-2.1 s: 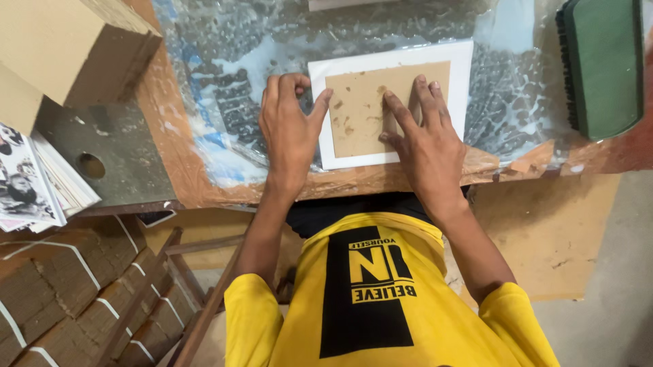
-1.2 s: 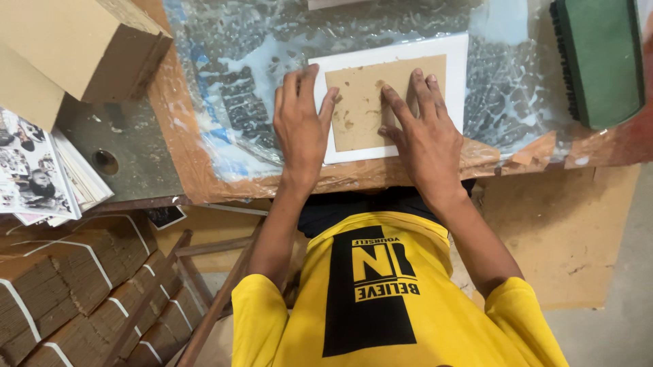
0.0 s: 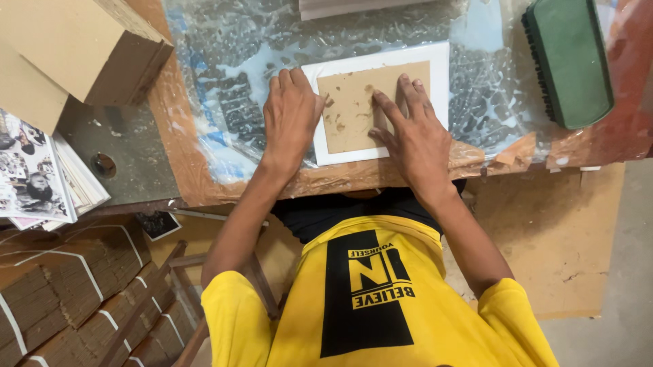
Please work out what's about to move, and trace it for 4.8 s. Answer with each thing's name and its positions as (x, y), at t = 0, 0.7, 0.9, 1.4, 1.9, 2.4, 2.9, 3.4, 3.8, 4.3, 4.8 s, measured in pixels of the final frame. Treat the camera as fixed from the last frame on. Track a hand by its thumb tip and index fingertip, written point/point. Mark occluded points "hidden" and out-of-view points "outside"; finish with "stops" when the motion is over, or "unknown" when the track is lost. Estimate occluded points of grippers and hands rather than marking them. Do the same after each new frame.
green scrub brush: (569, 59) (569, 59) (569, 59) (569, 59) (569, 59) (534, 20) (474, 76) (264, 77) (523, 48) (555, 56) (555, 56)
brown cardboard piece: (374, 107) (397, 75) (401, 48) outside outside hidden hidden hidden outside hidden hidden
white paper sheet: (377, 104) (387, 69) (388, 43) outside outside hidden hidden hidden outside hidden hidden
left hand: (319, 97)/(303, 86) (352, 108)/(323, 32) (352, 87)/outside unknown
right hand: (375, 134)/(378, 95) (456, 100)/(473, 77) (470, 83)/(488, 45) outside outside (508, 52)/outside (437, 89)/(469, 24) (269, 109)/(278, 31) (498, 82)/(536, 34) (431, 119)/(431, 87) (415, 137)/(421, 104)

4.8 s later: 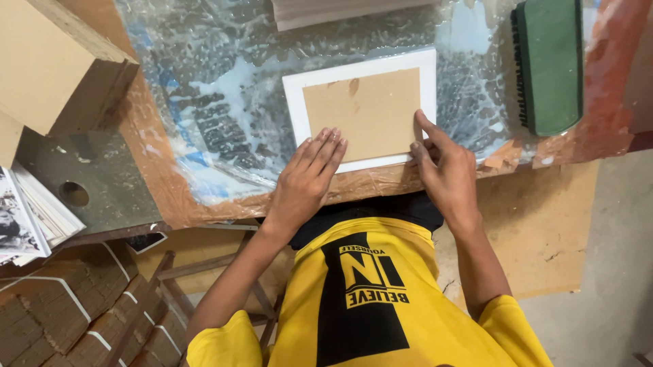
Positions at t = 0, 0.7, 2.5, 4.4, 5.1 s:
brown cardboard piece: (364, 116) (368, 114) outside hidden hidden
white paper sheet: (361, 114) (361, 114) outside hidden hidden
left hand: (321, 169)/(340, 140) (318, 111)/(290, 80) outside unknown
right hand: (417, 147)/(421, 113) (373, 138)/(370, 110) outside (429, 109)/(445, 76) (411, 137)/(411, 109)

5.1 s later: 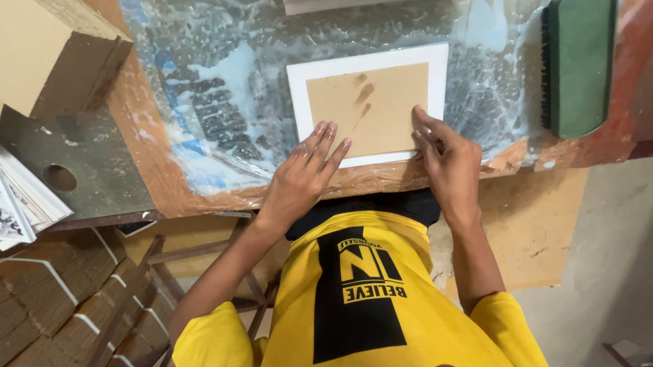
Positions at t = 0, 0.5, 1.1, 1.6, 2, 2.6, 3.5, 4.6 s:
left hand: (320, 163)/(345, 138) (321, 104)/(286, 64) (301, 87)/(292, 83) (321, 131)/(292, 92) (319, 112)/(290, 82) (318, 114)/(306, 90) (313, 90)/(296, 67) (313, 92)/(299, 81)
right hand: (419, 134)/(421, 106) (375, 123)/(374, 93) (374, 126)/(374, 94) (374, 134)/(376, 100) (374, 132)/(376, 99) (375, 130)/(375, 97) (378, 125)/(378, 92) (378, 130)/(379, 97)

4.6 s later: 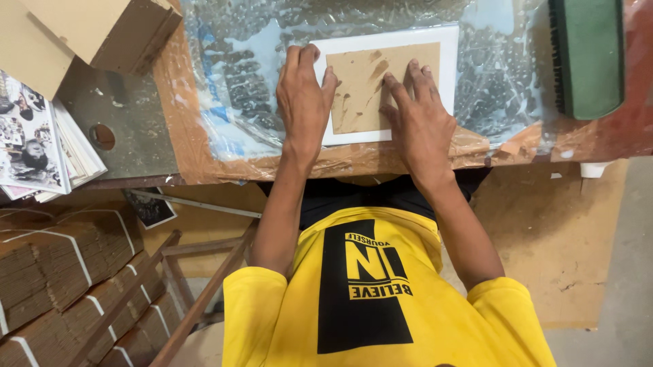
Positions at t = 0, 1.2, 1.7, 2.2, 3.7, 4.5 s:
green scrub brush: (589, 49) (589, 49) (589, 49) (589, 49) (536, 54) (511, 68)
brown cardboard piece: (383, 89) (382, 89) outside hidden hidden hidden
white paper sheet: (385, 87) (383, 86) outside outside hidden hidden
left hand: (328, 72)/(316, 60) (353, 111)/(327, 52) (372, 6)/outside outside (324, 113)/(309, 32) (337, 111)/(335, 62)
right hand: (385, 110)/(387, 77) (403, 101)/(426, 65) (487, 4)/outside outside (546, 40)/(565, 49) (478, 87)/(515, 46)

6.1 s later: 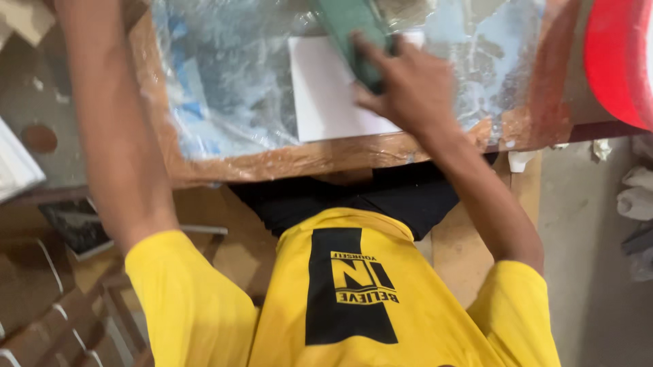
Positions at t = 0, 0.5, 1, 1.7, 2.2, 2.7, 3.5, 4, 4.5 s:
green scrub brush: (357, 36) (565, 79) (571, 46) (604, 57) stops
brown cardboard piece: hidden hidden hidden (379, 100) (379, 98) (379, 98) (378, 95) (415, 2) hidden
white paper sheet: (352, 87) (352, 87) (352, 87) (352, 87) (352, 87) (352, 87) (377, 90) (414, 6) outside
right hand: (358, 89)/(362, 34) (539, 105)/(568, 76) (525, 74)/(557, 47) (429, 120)/(429, 88) (400, 106)/(406, 71) (381, 121)/(381, 86) (388, 116)/(411, 70) (475, 32)/outside outside

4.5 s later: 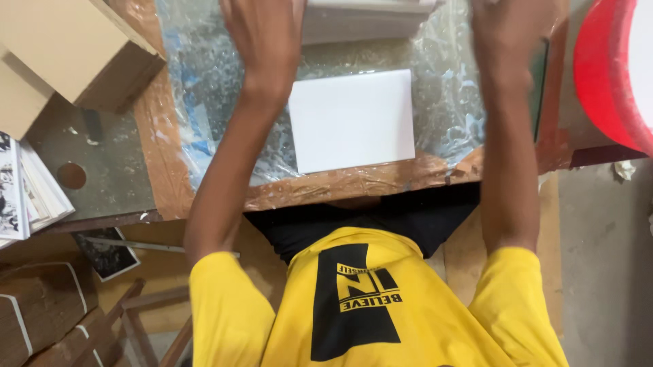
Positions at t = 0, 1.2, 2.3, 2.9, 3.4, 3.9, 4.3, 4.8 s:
green scrub brush: (538, 90) (409, 121) (502, 108) stops
right hand: (475, 19)/outside (394, 132)/(424, 98) (415, 153)/(426, 128) (418, 153)/(435, 123) (402, 154)/(423, 123) (402, 155)/(401, 128) (400, 145)/(399, 121) (403, 144)/(396, 123)

